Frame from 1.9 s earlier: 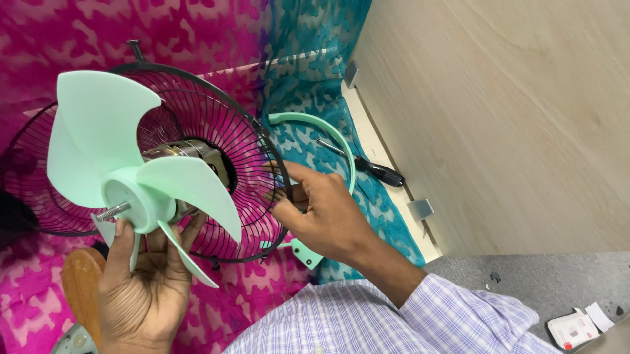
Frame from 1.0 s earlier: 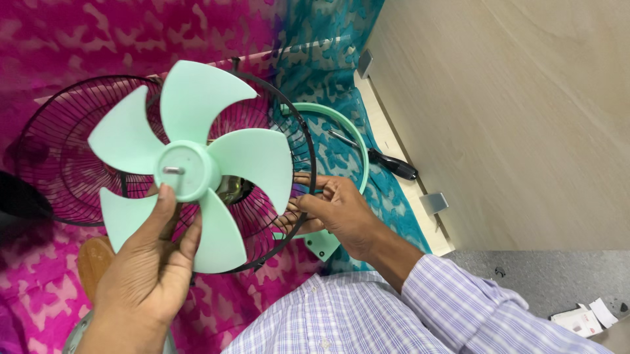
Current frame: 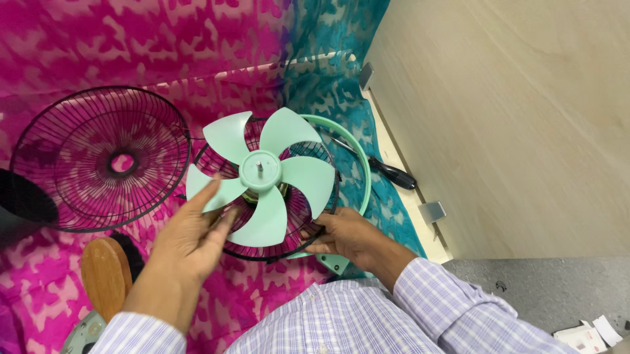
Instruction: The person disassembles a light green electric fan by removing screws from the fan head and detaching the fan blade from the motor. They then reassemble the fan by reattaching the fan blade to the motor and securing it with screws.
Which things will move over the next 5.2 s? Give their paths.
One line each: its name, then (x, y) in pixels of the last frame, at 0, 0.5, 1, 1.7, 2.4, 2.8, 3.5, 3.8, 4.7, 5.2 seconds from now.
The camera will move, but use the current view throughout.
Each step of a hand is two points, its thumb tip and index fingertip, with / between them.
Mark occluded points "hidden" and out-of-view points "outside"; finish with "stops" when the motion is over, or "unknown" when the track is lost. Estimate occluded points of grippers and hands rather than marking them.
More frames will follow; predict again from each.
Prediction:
light green fan blade with metal motor: (261, 172) (252, 172) (252, 172) (252, 172) (252, 172) (252, 172) (253, 176) (253, 176) (247, 179) (246, 178)
black rear wire grille with side pegs: (264, 191) (254, 190) (254, 190) (254, 190) (254, 190) (254, 190) (245, 192) stops
black front wire grille: (104, 159) (92, 156) (137, 56) (246, 175) (242, 177) (241, 179) (246, 178) stops
left hand: (216, 180)/(220, 182) (149, 200)/(148, 183) outside (165, 203)/(180, 210) (167, 213)/(173, 218) (167, 218)/(176, 216) (188, 185)/(184, 193) (189, 185)/(204, 188) (187, 198)/(203, 203) (188, 193)/(204, 198)
right hand: (313, 216)/(309, 225) (334, 207)/(330, 214) (362, 139)/(363, 125) (315, 145)/(317, 158) (316, 139)/(315, 159) (317, 141)/(312, 160) (294, 152)/(322, 145) (295, 151)/(318, 151) (288, 151)/(314, 153) (290, 150)/(313, 157)

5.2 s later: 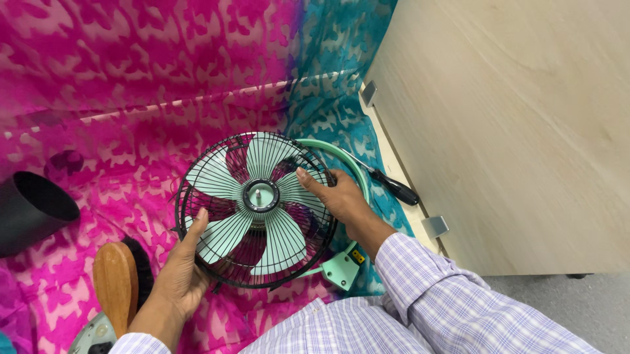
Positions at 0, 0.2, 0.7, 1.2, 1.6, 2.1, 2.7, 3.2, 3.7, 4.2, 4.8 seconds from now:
light green fan blade with metal motor: (257, 200) (255, 199) (256, 199) (254, 200) (253, 200) (255, 202) (260, 201) (264, 198) (283, 190) (286, 185) (293, 175)
black rear wire grille with side pegs: (256, 214) (253, 215) (253, 215) (253, 215) (252, 216) (253, 217) (256, 216) (253, 217) (251, 204) (250, 193) (254, 183)
black front wire grille: (259, 202) (256, 201) (257, 200) (256, 202) (255, 202) (256, 203) (261, 202) (265, 199) (291, 179) (308, 171) (325, 157)
left hand: (203, 214)/(217, 218) (198, 216)/(211, 219) (199, 216)/(213, 219) (197, 217)/(211, 220) (196, 216)/(212, 219) (197, 217)/(211, 218) (203, 215)/(217, 215) (151, 208)/(212, 203) (218, 202)/(231, 196) (239, 196)/(245, 179) (258, 196)/(250, 171)
right hand: (299, 173)/(322, 179) (299, 173)/(318, 181) (299, 172)/(323, 177) (297, 173)/(325, 177) (300, 173)/(324, 179) (302, 174)/(327, 170) (307, 176)/(331, 146) (278, 185)/(318, 155) (325, 163)/(328, 153) (332, 154)/(304, 163) (334, 145)/(321, 163)

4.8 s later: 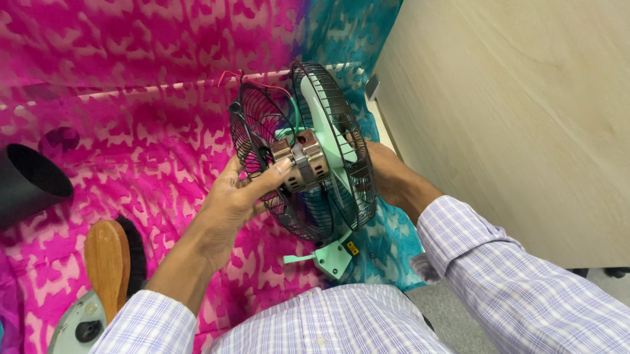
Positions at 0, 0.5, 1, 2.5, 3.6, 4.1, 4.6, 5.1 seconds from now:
light green fan blade with metal motor: (310, 157) (294, 168) (282, 170) (249, 184) (252, 183) (195, 178) (222, 198) (238, 202)
black rear wire grille with side pegs: (274, 162) (260, 178) (243, 191) (260, 195) stops
black front wire grille: (338, 145) (307, 159) (283, 164) (337, 123) (334, 124) (339, 126) stops
left hand: (281, 171)/(267, 152) (232, 185)/(248, 177) (205, 201)/(225, 192) (251, 192)/(187, 175) (261, 207)/(222, 173) (216, 182)/(212, 161) (217, 190)/(232, 174) (244, 196)/(253, 184)
right hand: (348, 132)/(333, 151) (335, 137)/(332, 150) (318, 144)/(329, 159) (408, 144)/(406, 160) (375, 169)/(359, 177) (324, 182)/(313, 196) (239, 204)/(261, 149) (261, 193)/(278, 155)

